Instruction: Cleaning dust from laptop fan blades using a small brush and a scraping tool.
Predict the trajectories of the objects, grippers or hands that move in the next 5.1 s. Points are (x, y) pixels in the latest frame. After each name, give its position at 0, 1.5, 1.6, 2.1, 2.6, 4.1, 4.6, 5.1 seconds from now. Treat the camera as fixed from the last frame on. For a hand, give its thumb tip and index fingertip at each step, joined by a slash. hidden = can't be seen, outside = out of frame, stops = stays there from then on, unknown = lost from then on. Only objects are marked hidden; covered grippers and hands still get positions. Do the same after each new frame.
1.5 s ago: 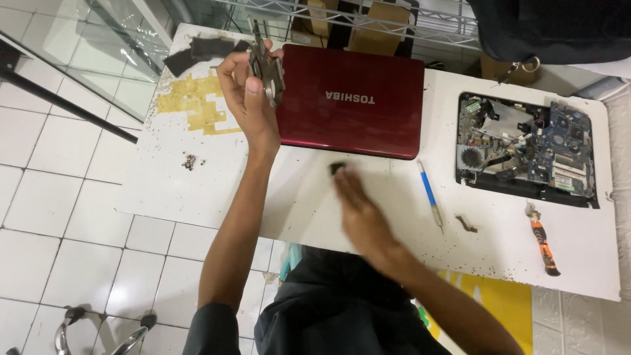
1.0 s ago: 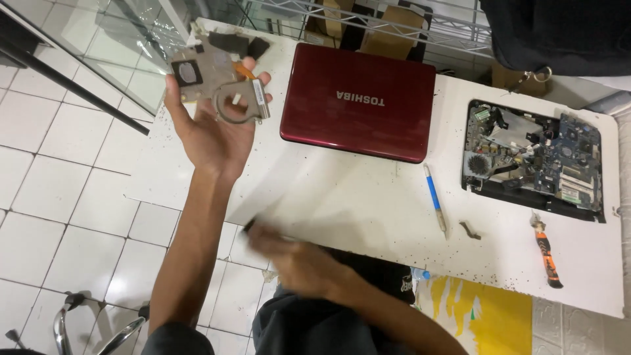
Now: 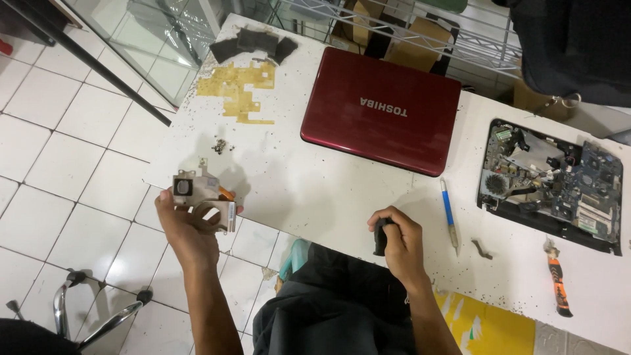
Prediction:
metal heatsink with copper pipe: (205, 197) (393, 220) (393, 220) (397, 225) (398, 225) (378, 201) (285, 82) (264, 79)
black foam pad: (381, 237) (406, 244) (408, 244) (408, 245) (406, 247) (413, 248) stops
left hand: (161, 192)/(184, 189) (379, 255)/(409, 188) (378, 252)/(411, 185) (378, 249)/(428, 193) (382, 249)/(430, 192) (372, 235)/(412, 162) (274, 125)/(307, 46) (247, 112)/(290, 54)
right hand: (386, 221)/(369, 226) (384, 234)/(379, 247) (386, 233)/(377, 243) (388, 234)/(380, 240) (388, 235)/(383, 245) (417, 217)/(396, 225) (415, 215)/(399, 221) (414, 214)/(400, 221)

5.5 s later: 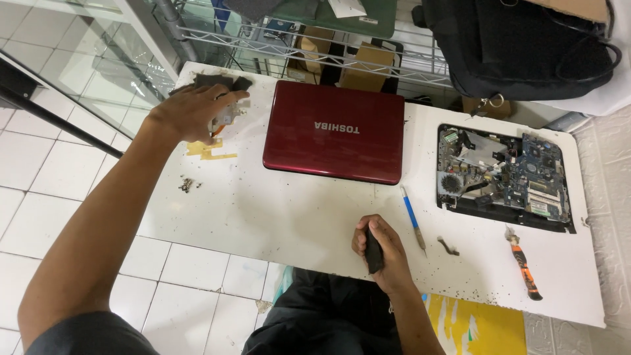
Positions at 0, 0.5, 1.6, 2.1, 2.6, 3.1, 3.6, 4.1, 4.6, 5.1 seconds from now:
metal heatsink with copper pipe: (226, 115) (203, 84) (211, 129) (213, 132) (213, 133) (214, 135) (218, 136) (211, 132) stops
left hand: (208, 145)/(246, 95) (198, 126)/(221, 50) (189, 160)/(227, 107) (182, 155)/(233, 111) (184, 156)/(233, 110) (188, 157)/(236, 113) (188, 153)/(242, 119) (206, 152)/(245, 86) (423, 186)/(432, 169) (447, 193)/(443, 170)
right hand: (372, 221)/(359, 229) (370, 221)/(358, 229) (369, 222)/(356, 228) (371, 221)/(358, 229) (371, 221)/(358, 229) (372, 222)/(359, 229) (373, 222)/(360, 228) (373, 221)/(362, 229) (383, 221)/(365, 226) (385, 221)/(366, 227)

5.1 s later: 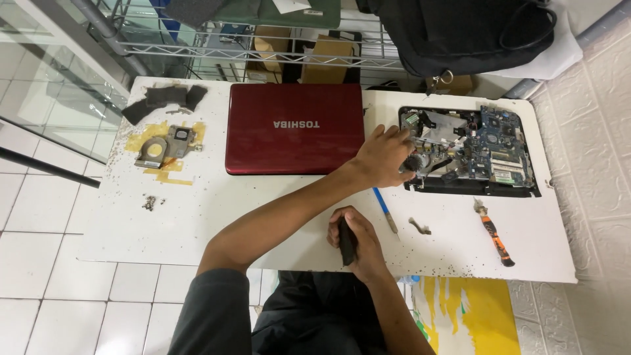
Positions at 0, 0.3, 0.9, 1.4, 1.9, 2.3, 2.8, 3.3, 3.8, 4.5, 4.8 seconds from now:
black foam pad: (346, 242) (345, 242) (344, 243) (342, 240) (394, 175) (363, 160) (367, 167) (371, 163) (369, 156) (363, 137) (368, 131)
small laptop cooling fan: (414, 163) (411, 162) (413, 165) (394, 154) (341, 140) (330, 141) (338, 145) (347, 138) (335, 128) (329, 122) (331, 123)
left hand: (411, 175)/(404, 154) (413, 177)/(407, 152) (412, 179)/(425, 138) (400, 170)/(397, 138) (346, 156)/(337, 125) (335, 156)/(328, 128) (343, 158)/(339, 131) (353, 158)/(347, 109) (340, 143)/(337, 104) (332, 132)/(329, 100) (333, 134)/(328, 100)
right hand: (348, 212)/(331, 221) (345, 213)/(329, 224) (343, 213)/(329, 224) (353, 223)/(333, 223) (393, 148)/(378, 146) (353, 131)/(343, 131) (357, 139)/(350, 140) (358, 132)/(359, 139) (383, 127)/(358, 130) (370, 133)/(375, 133) (369, 133)/(372, 125)

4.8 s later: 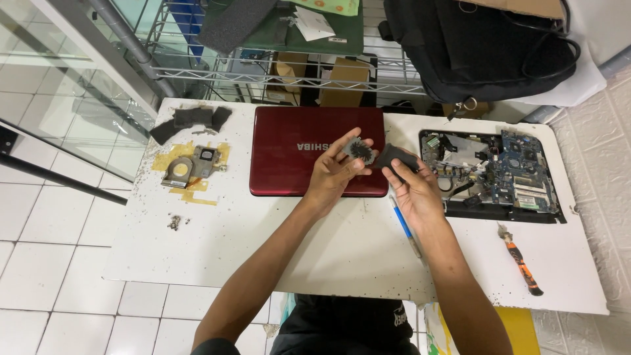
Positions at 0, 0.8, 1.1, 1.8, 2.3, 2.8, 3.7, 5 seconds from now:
black foam pad: (396, 159) (400, 159) (395, 162) (393, 164) (421, 168) (407, 179) (396, 183) (395, 176)
small laptop cooling fan: (361, 152) (360, 152) (361, 154) (369, 162) (369, 164) (367, 167) (363, 168) (365, 178)
left hand: (364, 163)/(358, 129) (364, 163)/(360, 132) (365, 163)/(362, 132) (372, 175)/(371, 139) (367, 179)/(372, 143) (366, 182)/(374, 145) (368, 187)/(369, 145) (365, 194)/(376, 159)
right hand: (397, 161)/(400, 153) (399, 159)/(402, 153) (390, 162)/(395, 155) (392, 164)/(386, 153) (406, 165)/(418, 155) (404, 166)/(394, 164) (393, 169)/(384, 166) (391, 161)/(384, 162)

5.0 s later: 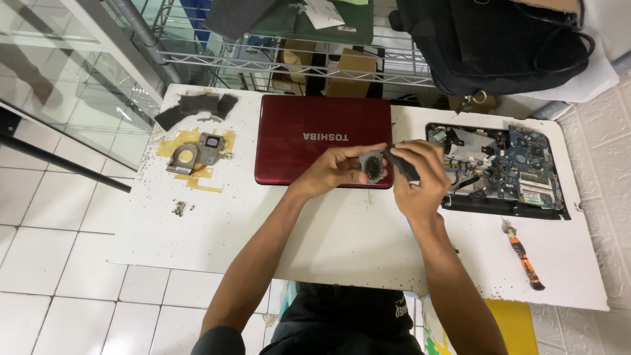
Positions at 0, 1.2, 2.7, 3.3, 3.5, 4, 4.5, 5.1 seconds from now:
black foam pad: (402, 165) (385, 167) (386, 166) (384, 169) (394, 164) (396, 164) (385, 169) (397, 161)
small laptop cooling fan: (372, 167) (366, 153) (365, 152) (367, 151) (367, 149) (369, 152) stops
left hand: (371, 183)/(383, 148) (376, 163)/(382, 142) (370, 160)/(375, 139) (372, 160)/(376, 136) (371, 158)/(375, 133) (372, 159)/(376, 136) stops
right hand: (398, 150)/(391, 151) (386, 159)/(374, 156) (381, 155)/(375, 154) (381, 157)/(371, 154) (394, 149)/(386, 148) (399, 148)/(389, 145) (387, 153)/(375, 150) (397, 148)/(386, 146)

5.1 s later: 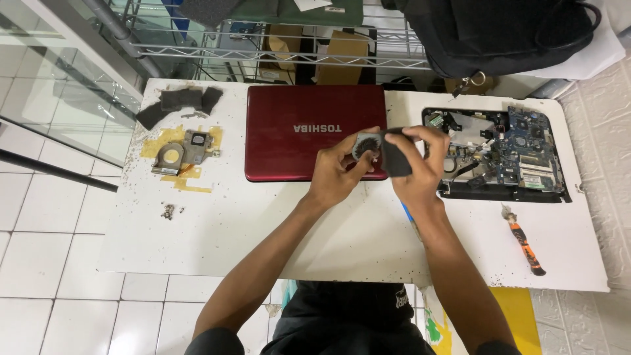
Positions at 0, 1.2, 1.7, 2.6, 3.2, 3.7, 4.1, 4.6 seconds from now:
black foam pad: (396, 154) (390, 150) (392, 148) (386, 161) (431, 187) (423, 171) (415, 142) (381, 140)
small laptop cooling fan: (367, 146) (364, 147) (367, 148) (366, 144) (353, 140) stops
blue-handled scraping tool: (408, 214) (408, 214) (408, 214) (408, 214) (408, 214) (417, 183) (407, 162) hidden
left hand: (371, 156)/(375, 129) (367, 155)/(375, 130) (370, 158)/(374, 132) (368, 156)/(376, 128) (354, 147)/(359, 124) stops
right hand: (396, 140)/(384, 138) (389, 138)/(376, 139) (392, 137)/(378, 136) (389, 151)/(370, 150) (428, 188)/(425, 207) (417, 183)/(427, 184) (408, 150)/(419, 144) (383, 131)/(370, 127)

